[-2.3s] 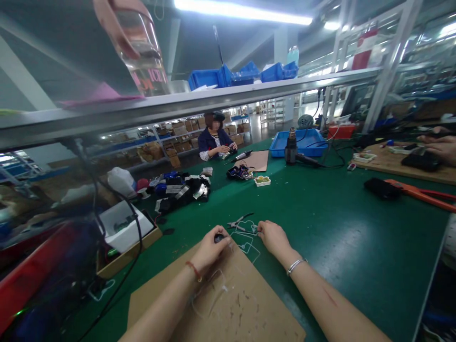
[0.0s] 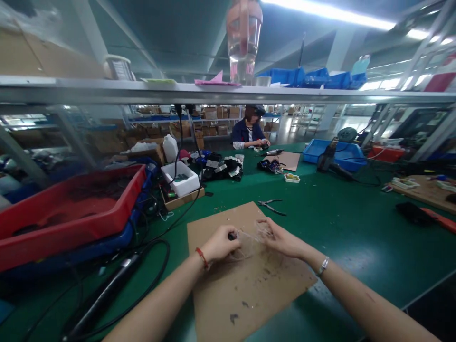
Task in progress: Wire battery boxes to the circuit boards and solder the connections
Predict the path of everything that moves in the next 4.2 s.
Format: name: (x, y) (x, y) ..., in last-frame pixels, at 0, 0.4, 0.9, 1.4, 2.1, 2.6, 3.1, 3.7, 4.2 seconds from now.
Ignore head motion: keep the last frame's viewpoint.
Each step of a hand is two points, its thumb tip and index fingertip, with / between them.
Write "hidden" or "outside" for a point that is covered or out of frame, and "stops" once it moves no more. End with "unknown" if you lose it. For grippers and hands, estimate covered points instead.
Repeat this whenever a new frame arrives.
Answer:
bunch of thin white gaskets: (250, 237) (207, 260) (76, 162) hidden hidden hidden hidden hidden hidden
small black part: (232, 236) (194, 254) hidden hidden hidden hidden hidden hidden hidden
black battery box: hidden hidden hidden hidden hidden hidden hidden (230, 196) (282, 215)
white housing with circuit board: hidden hidden hidden hidden hidden hidden hidden (225, 186) (280, 200)
black and white device housing: hidden hidden hidden hidden hidden hidden (241, 188) (244, 206) hidden
left hand: (244, 242)/(240, 245) (210, 260)/(207, 261) (79, 168)/(74, 177) (77, 182)/(69, 183) (228, 247)/(227, 239) (245, 161)/(239, 153) (247, 177)/(242, 167) (226, 190)/(225, 191) (293, 215)/(273, 190)
right hand: (264, 239)/(258, 224) (249, 248)/(240, 239) unknown

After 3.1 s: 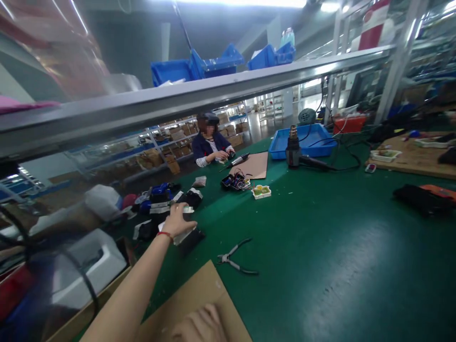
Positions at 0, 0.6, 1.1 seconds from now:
black battery box: hidden (144, 298) outside
white housing with circuit board: hidden (132, 280) (190, 341)
white plastic housing cover: (178, 229) (169, 233) (169, 233)
black and white device housing: (191, 241) (169, 313) hidden
left hand: (196, 220)/(189, 206) (127, 295)/(139, 284) outside/(172, 315)
right hand: outside/(171, 335) outside/(190, 290) outside/(208, 291)

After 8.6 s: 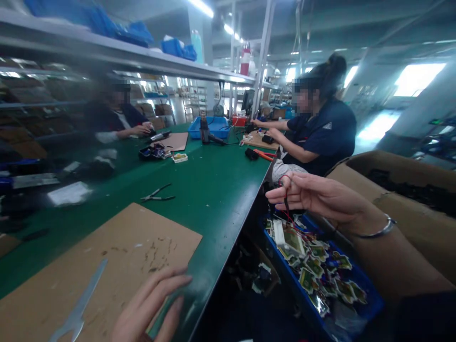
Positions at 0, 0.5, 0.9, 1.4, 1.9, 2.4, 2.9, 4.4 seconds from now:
black battery box: hidden (80, 247) (28, 285) (63, 276) (75, 264) (84, 259) (90, 260) (73, 263)
white housing with circuit board: (279, 233) (55, 323) (56, 316) (87, 333) stops
left hand: (179, 299)/(184, 276) (91, 265)/(80, 228) (17, 284)/(39, 260) (32, 277)/(51, 266) (41, 279)/(45, 270) (56, 262)/(63, 260) (62, 259)/(79, 245) (35, 315)/(63, 286)
right hand: (291, 178)/(287, 189) (56, 207)/(48, 225) (6, 261)/(21, 273) (111, 239)/(105, 234) (93, 238)/(90, 239) (88, 241)/(89, 241) stops

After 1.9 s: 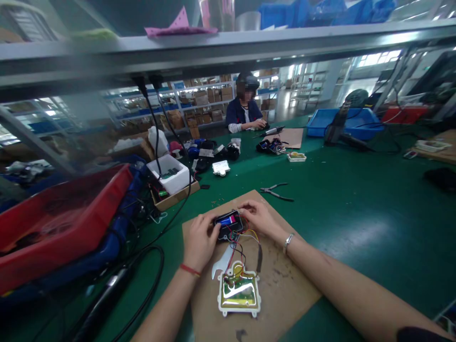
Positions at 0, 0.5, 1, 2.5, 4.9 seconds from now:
left hand: (217, 224)/(218, 219) (222, 216)/(224, 217) (225, 217)/(232, 212) (214, 247)/(225, 237) unknown

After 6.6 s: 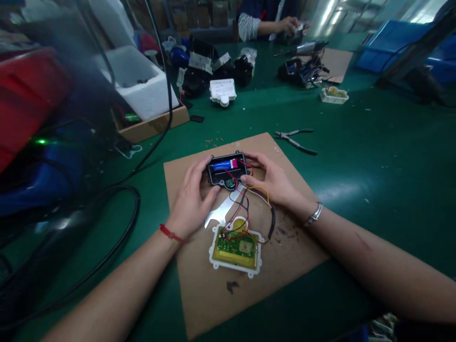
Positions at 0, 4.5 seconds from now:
left hand: (219, 187)/(214, 158) (195, 225)/(194, 203)

